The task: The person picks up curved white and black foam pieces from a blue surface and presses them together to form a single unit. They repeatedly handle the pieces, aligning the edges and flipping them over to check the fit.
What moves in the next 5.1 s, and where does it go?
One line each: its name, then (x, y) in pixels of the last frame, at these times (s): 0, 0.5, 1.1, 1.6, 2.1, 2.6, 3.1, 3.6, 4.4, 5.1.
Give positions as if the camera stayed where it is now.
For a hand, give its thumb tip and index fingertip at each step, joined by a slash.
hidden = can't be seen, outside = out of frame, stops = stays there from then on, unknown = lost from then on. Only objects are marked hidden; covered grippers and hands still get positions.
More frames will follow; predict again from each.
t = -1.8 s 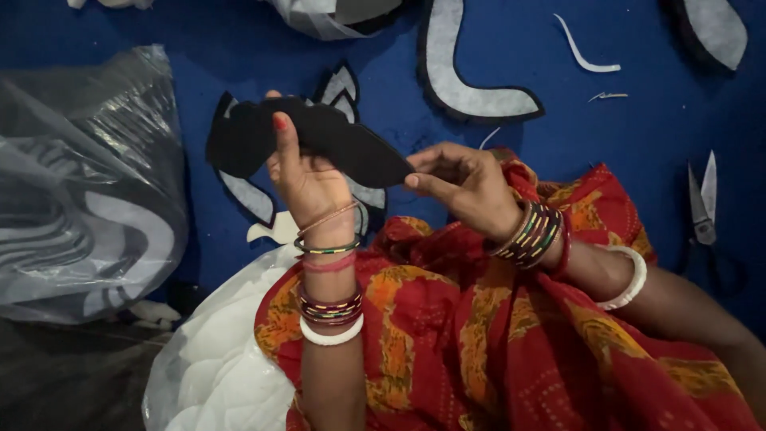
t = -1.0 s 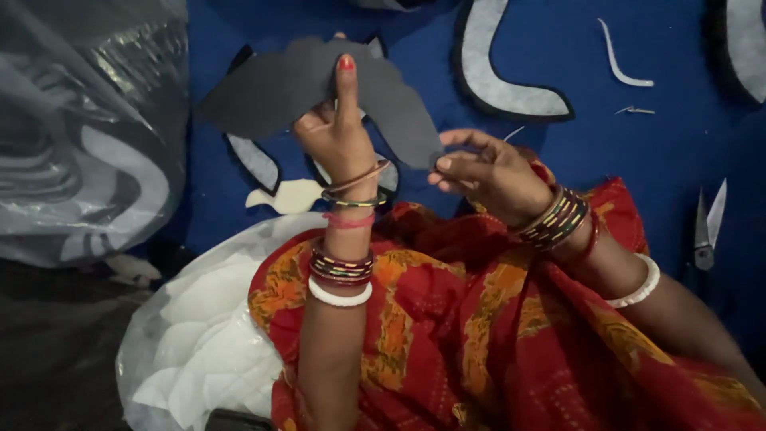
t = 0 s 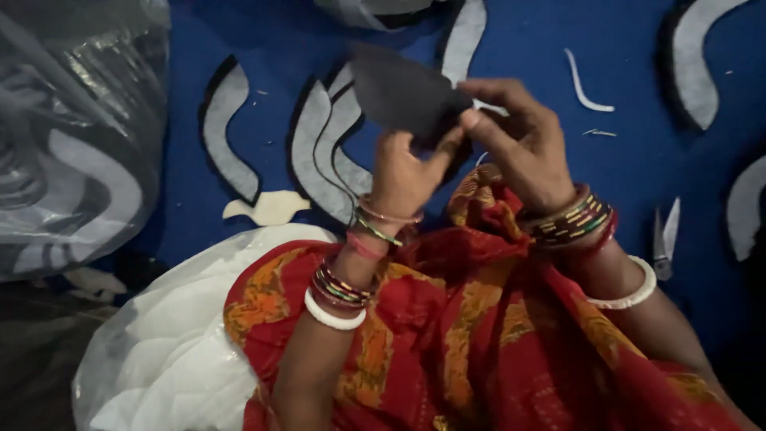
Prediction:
curved black and white foam piece: (413, 102) (460, 138) (449, 140) (446, 143) (452, 154) (454, 154) (470, 144) (521, 109) (517, 112) (456, 122)
curved black and white foam piece: (413, 102) (460, 138) (449, 140) (446, 143) (452, 154) (454, 154) (470, 144) (521, 109) (517, 112) (456, 122)
left hand: (459, 126)/(447, 114) (433, 115)/(429, 102) (396, 110)/(388, 85) (388, 107)/(381, 87) (387, 102)/(394, 85) (406, 120)/(402, 84) (397, 116)/(396, 81) (441, 198)/(450, 163) (437, 180)/(447, 154) (452, 149)/(456, 149)
right hand: (472, 119)/(466, 91) (478, 123)/(468, 117) (469, 137)/(465, 123) (465, 143)/(462, 131) (469, 139)/(458, 136) (470, 138)/(456, 133) (482, 127)/(470, 122) (545, 77)/(537, 69) (543, 83)/(540, 81) (466, 76)/(472, 77)

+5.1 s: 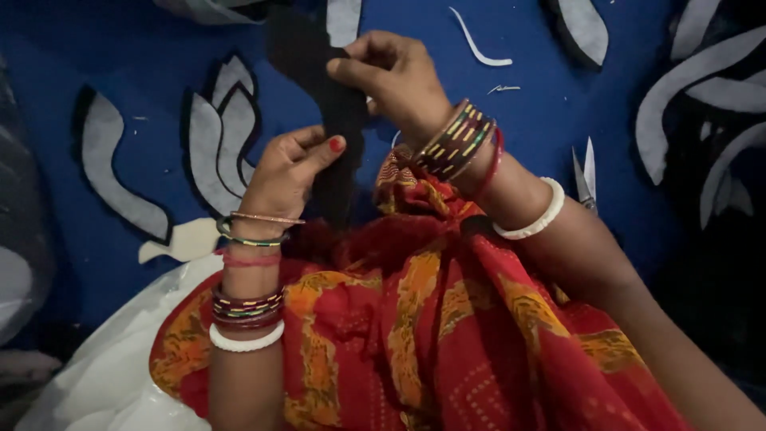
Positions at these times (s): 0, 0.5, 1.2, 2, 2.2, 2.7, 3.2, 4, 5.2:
curved black and white foam piece: (340, 114) (342, 115) (343, 111) (381, 83) (401, 63) (404, 67) (402, 65) (429, 87) (341, 147)
curved black and white foam piece: (340, 114) (339, 115) (339, 112) (384, 83) (404, 63) (407, 66) (404, 65) (430, 87) (347, 145)
left hand: (342, 144)/(349, 142) (336, 144)/(342, 141) (336, 146)/(341, 141) (339, 164)/(349, 158) (335, 152)/(337, 130) (327, 155)/(329, 131) (313, 147)/(315, 126) (394, 218)/(408, 185) (279, 142)/(286, 125)
right hand: (336, 64)/(344, 63) (330, 64)/(338, 64) (339, 70)/(343, 71) (396, 43)/(391, 41) (423, 29)/(413, 32) (429, 35)/(432, 34) (428, 24)/(420, 17) (464, 52)/(456, 25) (363, 127)/(359, 114)

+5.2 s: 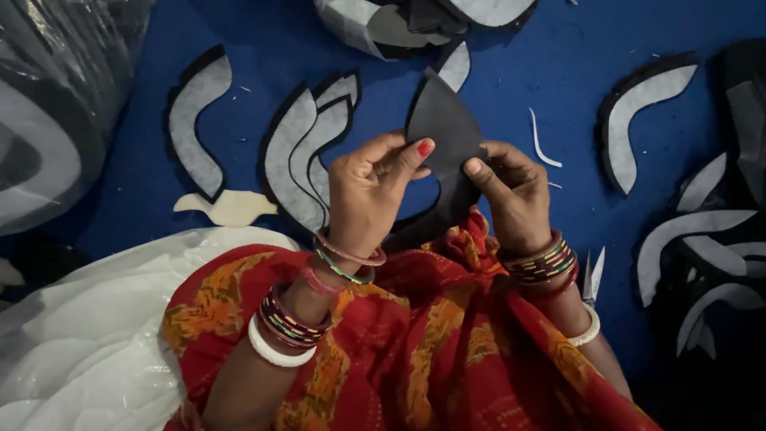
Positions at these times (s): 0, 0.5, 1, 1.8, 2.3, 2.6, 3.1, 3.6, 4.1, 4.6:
curved black and white foam piece: (455, 174) (450, 123) (363, 111) (354, 120) (420, 133) (420, 134) (425, 141) (420, 138) (345, 116) (330, 103)
curved black and white foam piece: (455, 174) (456, 123) (409, 122) (369, 91) stops
curved black and white foam piece: (455, 69) (455, 69) (455, 69) (464, 131) (427, 133) (424, 135) (427, 141) (423, 139) (357, 114) (366, 72)
left hand: (425, 148)/(426, 137) (476, 207)/(461, 139) (365, 126)/(357, 183) (323, 103)/(370, 107) (390, 124)/(444, 124) (393, 129)/(445, 127) (395, 132)/(449, 130) (399, 136)/(451, 133) (320, 107)/(372, 97) (307, 100)/(333, 62)
right hand: (471, 165)/(470, 153) (474, 143)/(467, 127) (429, 166)/(436, 136) (457, 171)/(477, 144) (435, 173)/(451, 139) (442, 177)/(449, 145) (443, 179)/(449, 147) (438, 179)/(447, 146) (410, 194)/(435, 176) (413, 226)/(426, 219)

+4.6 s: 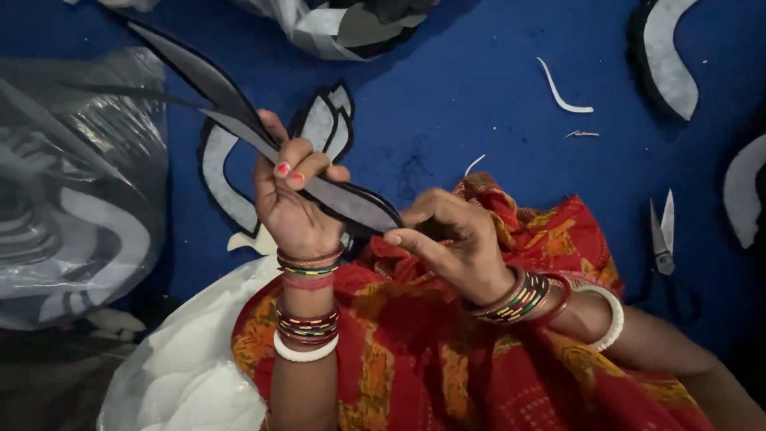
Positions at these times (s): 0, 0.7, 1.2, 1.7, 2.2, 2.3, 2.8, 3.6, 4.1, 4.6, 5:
curved black and white foam piece: (273, 153) (304, 154) (287, 146) (291, 153) (297, 159) (298, 160) (291, 152) (278, 153) (300, 156) (286, 149) (289, 147)
curved black and white foam piece: (266, 132) (306, 154) (289, 146) (293, 153) (299, 159) (299, 160) (293, 152) (280, 153) (301, 156) (288, 149) (291, 147)
left hand: (264, 152)/(265, 116) (279, 160)/(314, 125) (268, 167)/(294, 124) (268, 164)/(299, 135) (268, 164)/(308, 140) (268, 162)/(308, 138) (275, 157)/(307, 136) (253, 175)/(308, 139) (264, 178)/(311, 138) (261, 168)/(317, 141) (256, 171)/(301, 132)
right hand: (391, 240)/(403, 230) (409, 207)/(403, 161) (409, 193)/(405, 159) (399, 208)/(399, 166) (388, 229)/(394, 164) (386, 229)/(392, 166) (388, 233)/(394, 171) (405, 203)/(399, 167) (406, 206)/(399, 176) (410, 209)/(407, 175) (412, 211)/(408, 178)

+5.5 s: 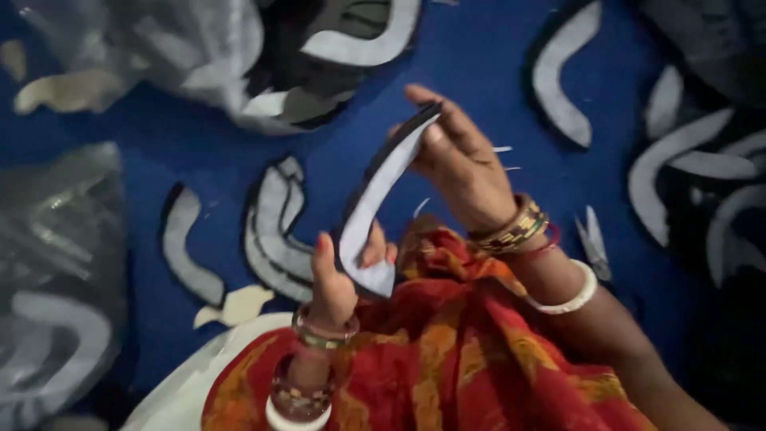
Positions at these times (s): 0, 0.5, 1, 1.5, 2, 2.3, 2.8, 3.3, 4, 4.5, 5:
curved black and white foam piece: (365, 204) (445, 215) (438, 229) (442, 231) (441, 222) (436, 220) (428, 212) (353, 162) (140, 241) (193, 206) (326, 185)
curved black and white foam piece: (370, 204) (441, 216) (447, 230) (451, 232) (446, 223) (444, 221) (440, 211) (377, 168) (277, 238) stops
curved black and white foam piece: (381, 48) (381, 48) (381, 48) (381, 48) (381, 48) (381, 48) (381, 48) (381, 48) (381, 48) (352, 86) (330, 185)
left hand: (311, 226)/(377, 233) (427, 283)/(435, 219) (457, 269)/(456, 213) (454, 265)/(456, 216) (433, 272)/(439, 211) (426, 272)/(433, 210) (418, 262)/(430, 206) (359, 220)/(342, 192) (98, 267)/(136, 208) (160, 225)/(215, 186) (288, 201)/(351, 198)
right hand: (433, 133)/(414, 90) (480, 128)/(421, 102) (511, 108)/(435, 104) (502, 106)/(464, 146) (483, 123)/(429, 100) (477, 122)/(431, 101) (477, 121)/(444, 128) (411, 133)/(396, 109) (332, 105)/(313, 76) (347, 60)/(357, 38) (375, 149)/(380, 131)

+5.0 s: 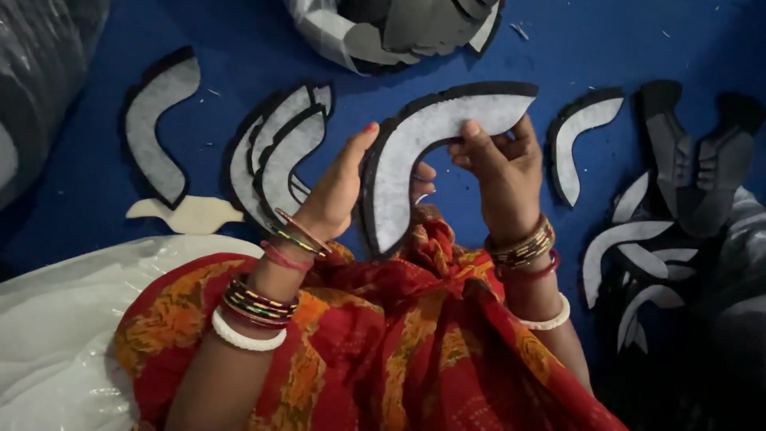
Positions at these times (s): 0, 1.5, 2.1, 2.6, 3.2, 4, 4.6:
curved black and white foam piece: (405, 134) (403, 143) (406, 140) (495, 211) (482, 208) (299, 95) (319, 81)
curved black and white foam piece: (409, 136) (407, 146) (403, 143) (488, 212) (476, 208) (298, 97) (314, 79)
left hand: (370, 128)/(425, 160) (380, 132)/(429, 162) (357, 128)/(411, 153) (474, 251)/(502, 217) (470, 246)/(498, 209) (272, 89)/(314, 85) (286, 89)/(310, 92)
right hand: (472, 127)/(479, 113) (470, 140)/(477, 131) (519, 130)/(511, 111) (567, 152)/(554, 134) (581, 139)/(543, 119) (414, 185)/(384, 180) (406, 211)/(422, 172)

